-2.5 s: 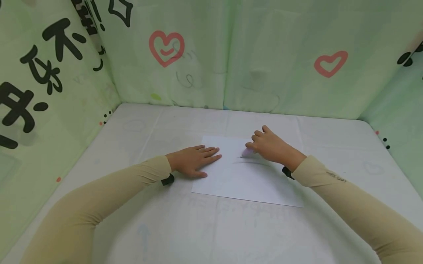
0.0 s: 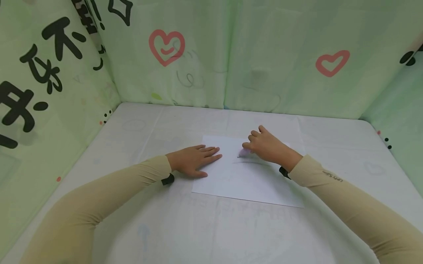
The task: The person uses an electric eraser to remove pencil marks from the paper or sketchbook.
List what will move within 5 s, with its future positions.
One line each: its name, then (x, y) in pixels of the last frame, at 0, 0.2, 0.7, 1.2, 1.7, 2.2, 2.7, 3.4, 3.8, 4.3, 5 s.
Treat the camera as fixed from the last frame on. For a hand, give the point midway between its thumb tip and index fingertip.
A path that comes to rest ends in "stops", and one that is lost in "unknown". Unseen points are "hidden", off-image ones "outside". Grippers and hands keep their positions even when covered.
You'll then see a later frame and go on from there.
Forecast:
purple electric eraser: (244, 153) (244, 153) (246, 152) (247, 151) (264, 143) (281, 153) (284, 162) (278, 161) stops
right hand: (255, 149) (255, 150) (257, 149) (257, 149) (276, 144) (293, 153) (295, 162) (289, 158) stops

